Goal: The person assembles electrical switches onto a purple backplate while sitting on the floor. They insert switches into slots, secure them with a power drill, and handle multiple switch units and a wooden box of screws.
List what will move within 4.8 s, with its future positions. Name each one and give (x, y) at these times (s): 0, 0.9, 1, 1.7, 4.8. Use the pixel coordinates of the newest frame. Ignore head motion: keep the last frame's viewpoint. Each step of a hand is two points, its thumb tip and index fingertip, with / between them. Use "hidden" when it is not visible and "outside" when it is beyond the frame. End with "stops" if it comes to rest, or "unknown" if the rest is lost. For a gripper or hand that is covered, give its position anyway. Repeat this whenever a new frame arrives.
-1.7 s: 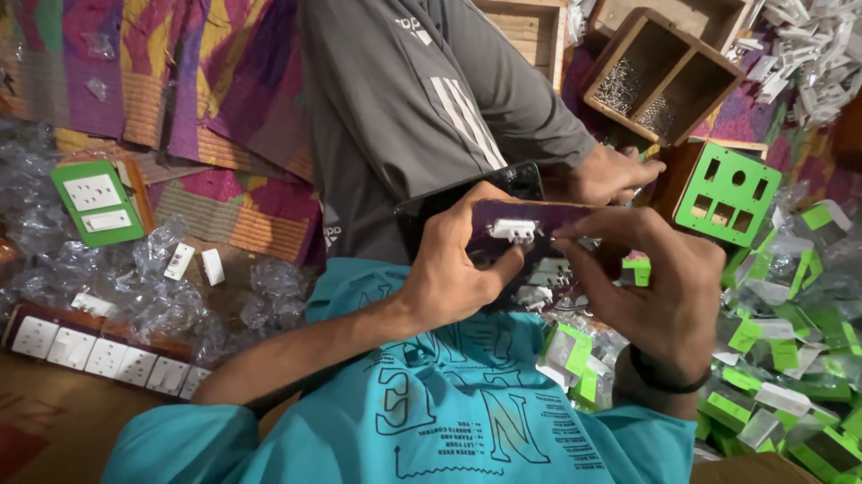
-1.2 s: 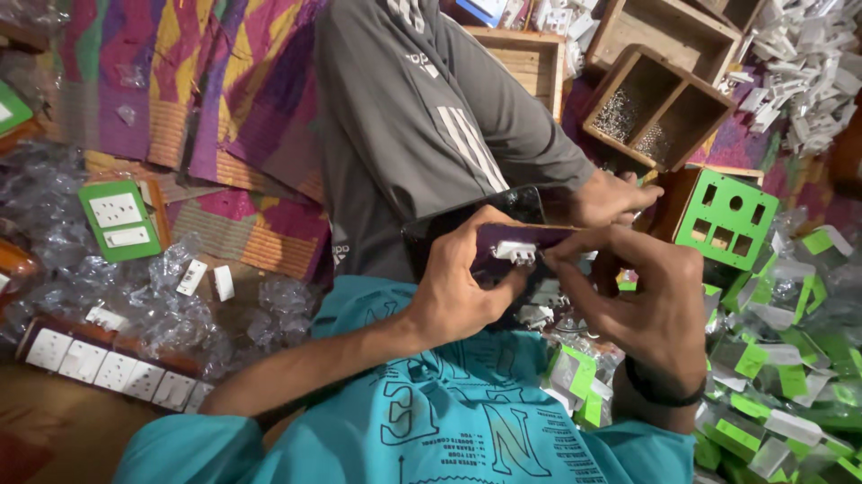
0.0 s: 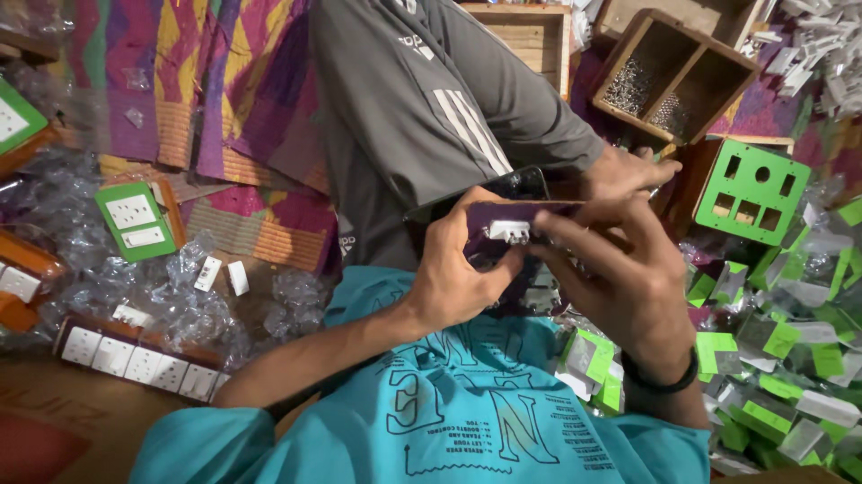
purple switch backplate: (528, 229) (529, 226) (529, 225) outside outside
left hand: (523, 244)/(517, 213) (517, 246)/(508, 214) (516, 245)/(508, 213) outside outside
right hand: (540, 251)/(547, 230) (539, 249)/(541, 231) (537, 248)/(541, 231) outside unknown

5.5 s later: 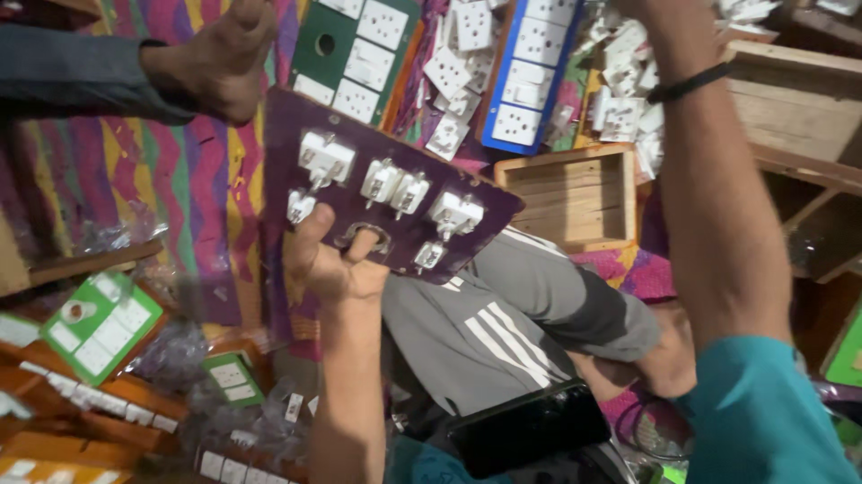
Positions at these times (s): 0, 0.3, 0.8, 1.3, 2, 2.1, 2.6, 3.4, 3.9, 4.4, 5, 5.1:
purple switch backplate: (381, 188) (382, 183) (380, 191) (369, 198) (538, 216) (535, 205) (578, 177) (578, 212) (584, 220) (560, 209) (555, 200) (551, 198)
long blue switchboard: (531, 70) (531, 70) outside (505, 186) stops
left hand: (331, 210)/(319, 158) (329, 207)/(318, 156) (325, 210)/(320, 183) (310, 229)/(308, 190) (447, 202)/(425, 147) (438, 199)/(429, 131) (486, 169)/(484, 98) (518, 181)/(515, 153) (610, 217)/(644, 152) (584, 206)/(580, 149) (579, 195)/(579, 128) (576, 193)/(577, 128)

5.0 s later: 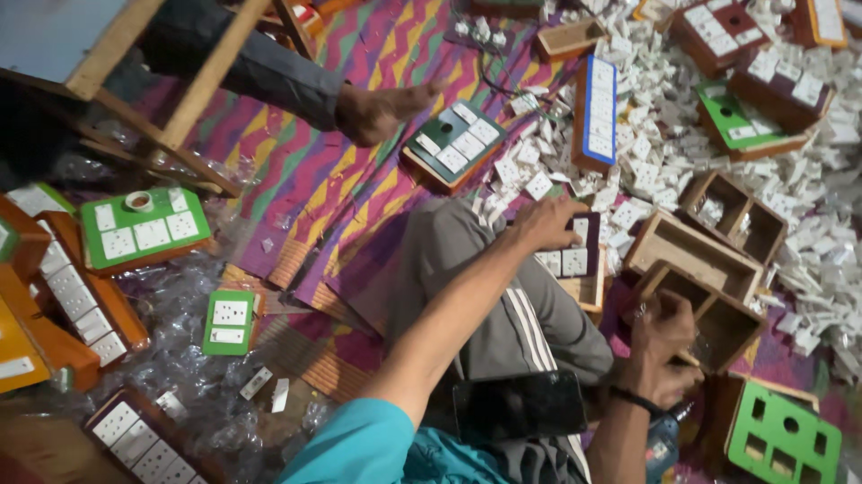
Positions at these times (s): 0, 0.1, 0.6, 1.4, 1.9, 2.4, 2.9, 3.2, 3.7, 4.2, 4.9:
purple switch backplate: (563, 247) (561, 245) (562, 244) (561, 242) (562, 240) (564, 203) (560, 180) (558, 188) (559, 193) (570, 232) (571, 237)
small shallow wooden box: (579, 288) (579, 288) (579, 288) (579, 288) (579, 288) (565, 257) (568, 259) (563, 264) (563, 267) (570, 280) (570, 280)
left hand: (581, 243)/(587, 206) (579, 242)/(586, 206) (579, 238)/(583, 206) (575, 233)/(585, 207) (574, 231)/(582, 205) (566, 193)/(566, 168) (545, 181)/(538, 159) (550, 178)/(541, 159) (558, 164)/(533, 142) (588, 206)/(578, 179) (591, 216)/(589, 192)
right hand: (653, 292)/(664, 288) (647, 289)/(658, 284) (645, 293)/(652, 286) (590, 266)/(596, 264) (588, 245)/(593, 238) (571, 287)/(572, 276) (527, 274)/(523, 268) (529, 281)/(530, 275) (567, 261)/(564, 249) (605, 219)/(617, 215) (600, 222)/(609, 225)

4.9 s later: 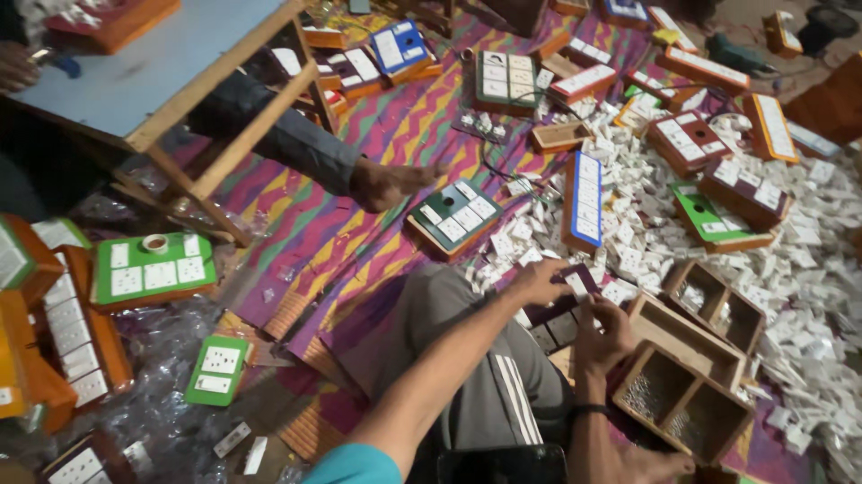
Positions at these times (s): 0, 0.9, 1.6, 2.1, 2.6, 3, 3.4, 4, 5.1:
purple switch backplate: (560, 309) (556, 309) (556, 308) (569, 274) (515, 257) (524, 263) (526, 261) (532, 270) (545, 270)
left hand: (579, 291)/(577, 268) (576, 296)/(577, 272) (578, 308)/(565, 269) (566, 232)/(558, 230) (517, 216)/(566, 221) (520, 226)/(558, 226) (524, 234)/(555, 237) (533, 238)/(560, 246) (547, 243)/(569, 260)
right hand: (587, 296)/(595, 300) (575, 309)/(582, 316) (571, 324)/(585, 314) unknown

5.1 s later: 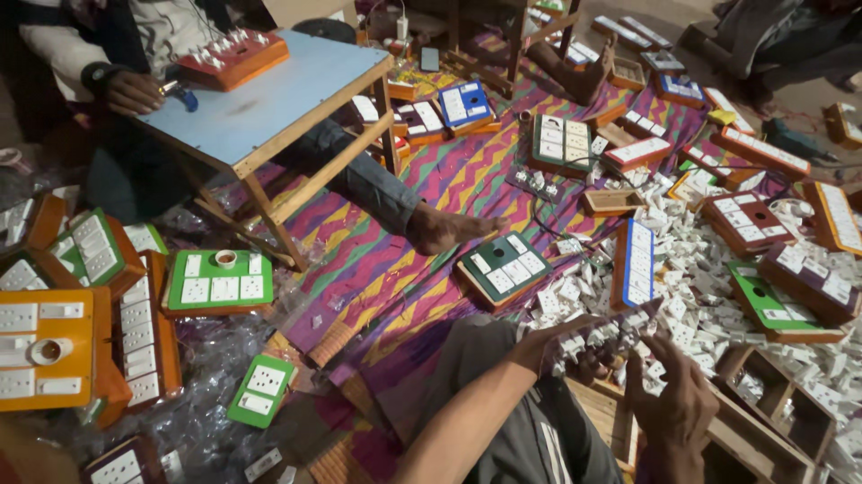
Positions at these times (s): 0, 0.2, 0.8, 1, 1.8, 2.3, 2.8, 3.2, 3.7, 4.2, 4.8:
purple switch backplate: (601, 336) (604, 339) (596, 343) (591, 337) (592, 336) (597, 341) (606, 345) (596, 322) (629, 360) (613, 400) (608, 369)
left hand: (603, 309)/(624, 329) (606, 307)/(627, 327) (606, 320)/(626, 347) (606, 320)/(616, 341) (606, 324)/(619, 349) (617, 322)/(628, 346) (600, 313)/(605, 317) (591, 296)/(556, 268) (633, 355)/(639, 330) (615, 387)/(621, 369) (598, 374)/(613, 346)
right hand: (633, 353)/(655, 337) (641, 353)/(661, 339) (632, 364)/(670, 337) (623, 367)/(649, 337) (614, 368)/(647, 336) (627, 369)/(650, 337) (679, 384)/(682, 376) (690, 413)/(685, 417) (670, 384)/(684, 371) (652, 422)/(652, 416) outside

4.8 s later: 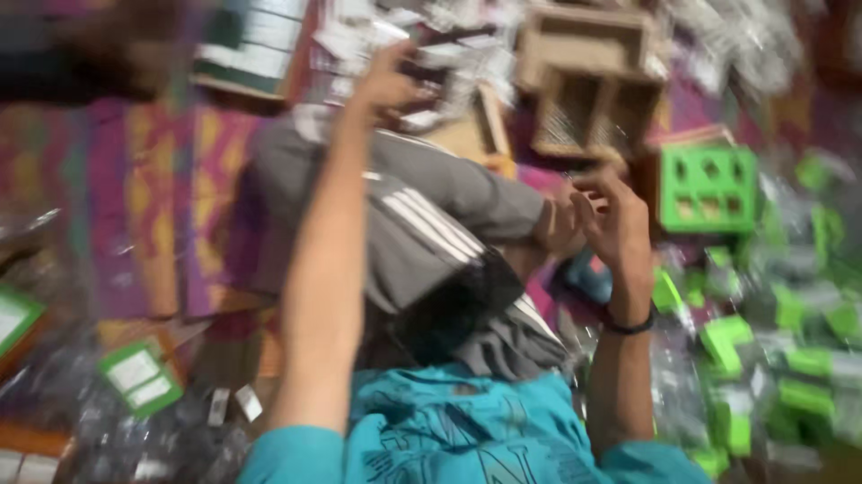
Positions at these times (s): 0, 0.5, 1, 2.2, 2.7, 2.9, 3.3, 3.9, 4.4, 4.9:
purple switch backplate: (438, 78) (428, 79) (456, 105) (449, 94) (449, 94) (436, 96) (433, 98) (441, 90) (454, 94) (462, 89)
blue power drill: (585, 277) (585, 277) (627, 294) (490, 145) (489, 155) (482, 171) (449, 178) (518, 178) (525, 179) (469, 178)
left hand: (431, 92)/(428, 46) (435, 53)/(409, 18) (454, 94)/(458, 40) (437, 97)/(436, 53) (428, 101)/(440, 57) (401, 102)/(420, 63) (385, 93)/(408, 66) (430, 44)/(430, 36) (403, 120)/(411, 89) (411, 101)/(421, 76)
right hand: (580, 199)/(586, 185) (581, 310)/(626, 265) (598, 280)/(637, 233) (508, 219)/(605, 173) (505, 213)/(579, 164) (502, 220)/(557, 159) (493, 225)/(501, 158) (529, 228)/(549, 176) (535, 223)/(556, 184) (501, 214)/(532, 159)

